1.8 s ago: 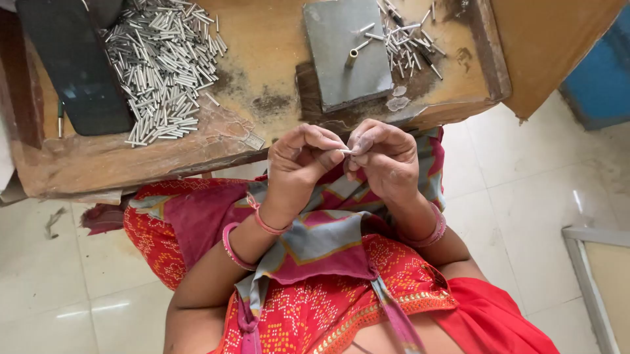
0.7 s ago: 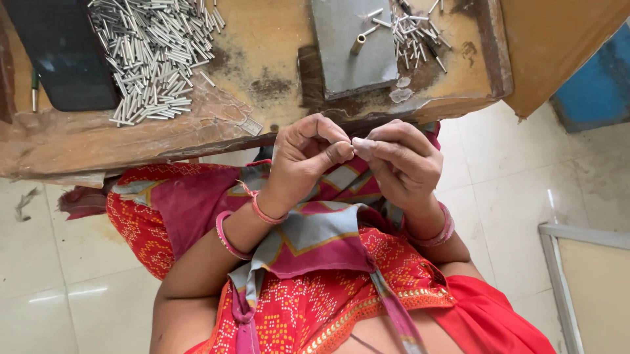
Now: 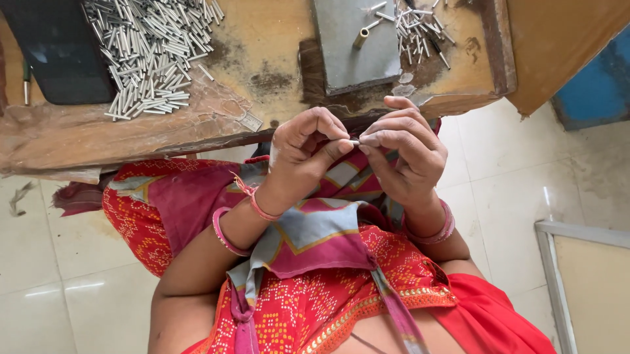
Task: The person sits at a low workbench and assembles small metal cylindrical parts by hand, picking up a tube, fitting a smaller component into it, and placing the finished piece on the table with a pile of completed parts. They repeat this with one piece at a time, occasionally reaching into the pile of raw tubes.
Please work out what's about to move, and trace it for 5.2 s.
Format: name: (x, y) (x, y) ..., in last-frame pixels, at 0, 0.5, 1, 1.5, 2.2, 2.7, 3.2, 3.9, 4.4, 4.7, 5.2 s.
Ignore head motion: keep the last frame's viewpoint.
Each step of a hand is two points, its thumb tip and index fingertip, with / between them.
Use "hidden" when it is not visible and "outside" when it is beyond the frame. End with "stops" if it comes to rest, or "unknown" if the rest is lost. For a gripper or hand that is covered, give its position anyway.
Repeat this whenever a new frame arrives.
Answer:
tuft of brown bristles: hidden hidden hidden hidden hidden hidden (342, 115) (340, 129) (347, 138) (339, 135) hidden
left hand: (351, 147)/(340, 144) (350, 148)/(338, 153) (352, 143)/(340, 143) (353, 112)/(310, 32) (268, 28)/(288, 24) (299, 73)/(297, 62) (337, 123)/(349, 106) (336, 127)/(332, 131) (194, 77)/(203, 64) (298, 102)/(298, 97) (346, 141)/(358, 123)
right hand: (360, 143)/(369, 140) (353, 151)/(359, 147) (353, 138)/(358, 137) (423, 43)/(436, 29) (311, 76)/(308, 62) (311, 68)/(310, 62) (353, 119)/(347, 114) (341, 138)/(347, 126) (351, 134)/(355, 130) (343, 130)/(351, 127) (367, 124)/(362, 129)

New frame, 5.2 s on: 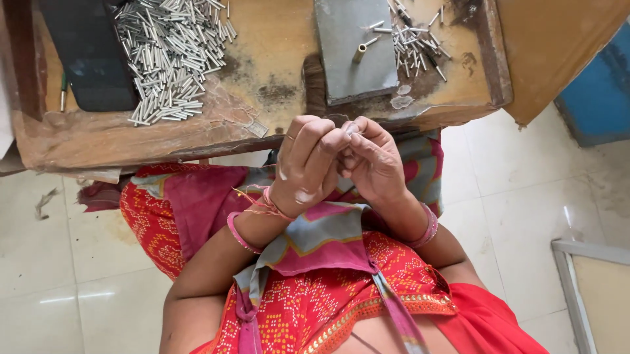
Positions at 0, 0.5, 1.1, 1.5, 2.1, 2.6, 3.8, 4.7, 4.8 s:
small silver tube: (349, 131) (353, 145) (347, 154) (346, 155) (355, 163) (358, 169) (357, 169) (354, 163) (354, 162)
left hand: (338, 147)/(346, 130) (337, 165)/(346, 149) (344, 159)/(337, 158) (344, 160)/(338, 158) (349, 167)/(344, 163) (353, 165)/(346, 176) (355, 172)/(342, 178) (353, 164)/(343, 166) (351, 162)/(340, 164)
right hand: (358, 133)/(354, 137) (355, 158)/(356, 150) (363, 156)/(362, 150) (358, 160)/(359, 154) (365, 165)/(369, 159) (360, 168)/(368, 166) (358, 171)/(365, 164) (359, 164)/(364, 160) (358, 165)/(362, 159)

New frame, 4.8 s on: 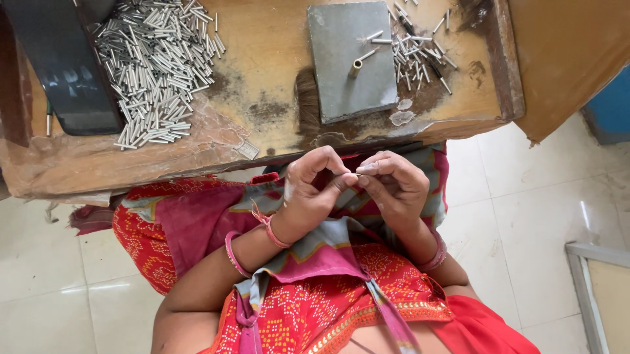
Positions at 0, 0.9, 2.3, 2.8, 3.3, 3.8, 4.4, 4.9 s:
small silver tube: (356, 175) (349, 187) hidden hidden hidden hidden hidden hidden
left hand: (353, 176)/(341, 178) (348, 190)/(336, 191) (119, 68)/(118, 68) (283, 46)/(305, 22) (290, 91)/(290, 84) (301, 100)/(297, 92) (301, 41)/(300, 36) (327, 169)/(333, 157)
right hand: (361, 178)/(365, 172) (355, 186)/(353, 182) (402, 73)/(405, 69) (309, 117)/(305, 112) (310, 87)/(304, 76) (327, 89)/(328, 86) (327, 147)/(324, 140) (349, 147)/(340, 143)

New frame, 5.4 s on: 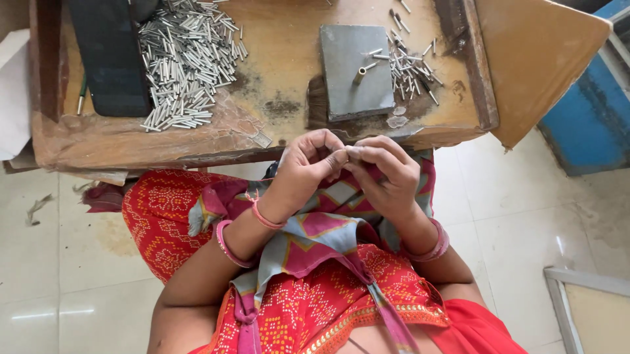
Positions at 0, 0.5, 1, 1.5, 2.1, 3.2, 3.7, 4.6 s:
hollow brass cylinder: (359, 76) (359, 76) (359, 76) (359, 76) (359, 76) (359, 76) (362, 89) (356, 101)
tuft of brown bristles: (348, 154) (342, 168) (346, 156) hidden hidden (375, 133) (381, 115) (368, 95)
left hand: (345, 152)/(341, 156) (279, 99)/(277, 98) (343, 154)/(340, 157) (301, 113)/(302, 101) (317, 115)/(318, 106) (373, 125)/(371, 129) (366, 95)/(360, 84) (360, 111)/(354, 100)
right hand: (346, 161)/(354, 150) (348, 163)/(351, 158) (349, 160)/(354, 151) (337, 122)/(335, 116) (324, 116)/(326, 103) (387, 130)/(386, 126) (386, 114)/(385, 113) (365, 108)/(369, 74)

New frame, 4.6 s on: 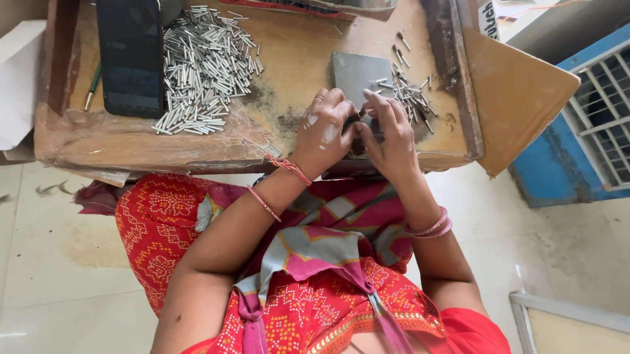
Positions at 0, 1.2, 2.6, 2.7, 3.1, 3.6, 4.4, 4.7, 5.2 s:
tuft of brown bristles: (365, 111) (362, 118) (360, 113) (360, 113) (360, 113) (361, 113) (359, 112) (359, 114) (393, 141)
left hand: (356, 125)/(351, 115) (354, 124)/(350, 116) (352, 125)/(350, 114) (354, 125)/(352, 114) (356, 123)/(353, 113) (357, 124)/(355, 114) (356, 123)/(353, 113) (356, 125)/(353, 113) (391, 159)/(393, 132)
right hand: (361, 123)/(367, 92) (363, 124)/(366, 101) (362, 120)/(365, 107) (363, 120)/(366, 108) (364, 121)/(367, 108) (364, 122)/(367, 108) (362, 118)/(364, 104) (364, 109)/(367, 104) (406, 137)/(407, 136)

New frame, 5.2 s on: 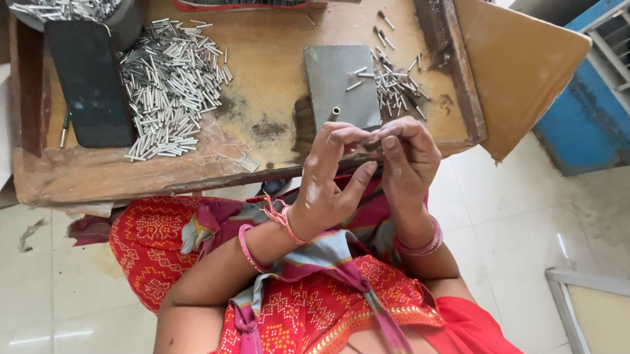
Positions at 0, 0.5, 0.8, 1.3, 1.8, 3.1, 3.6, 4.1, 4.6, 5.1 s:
small silver tube: hidden hidden hidden hidden hidden (342, 155) (340, 171) (343, 177) (342, 182) (345, 188)
tuft of brown bristles: (371, 144) (366, 168) (347, 182) (319, 191) (318, 186) hidden hidden hidden hidden hidden
left hand: (370, 165)/(366, 137) (355, 168)/(352, 165) (337, 180)/(332, 180) (199, 127)/(198, 119) (205, 116)/(204, 109) (330, 168)/(338, 159) (336, 186)/(342, 172) (338, 182)/(330, 179) (340, 188)/(333, 187) (342, 195)/(337, 191)
right hand: (387, 136)/(388, 135) (363, 176)/(371, 151) (348, 179)/(347, 171) (333, 186)/(331, 184) (328, 184)/(326, 179) (349, 160)/(344, 158) (354, 184)/(346, 175) (359, 182)/(358, 177) (351, 183)/(351, 181) (352, 192)/(352, 186)

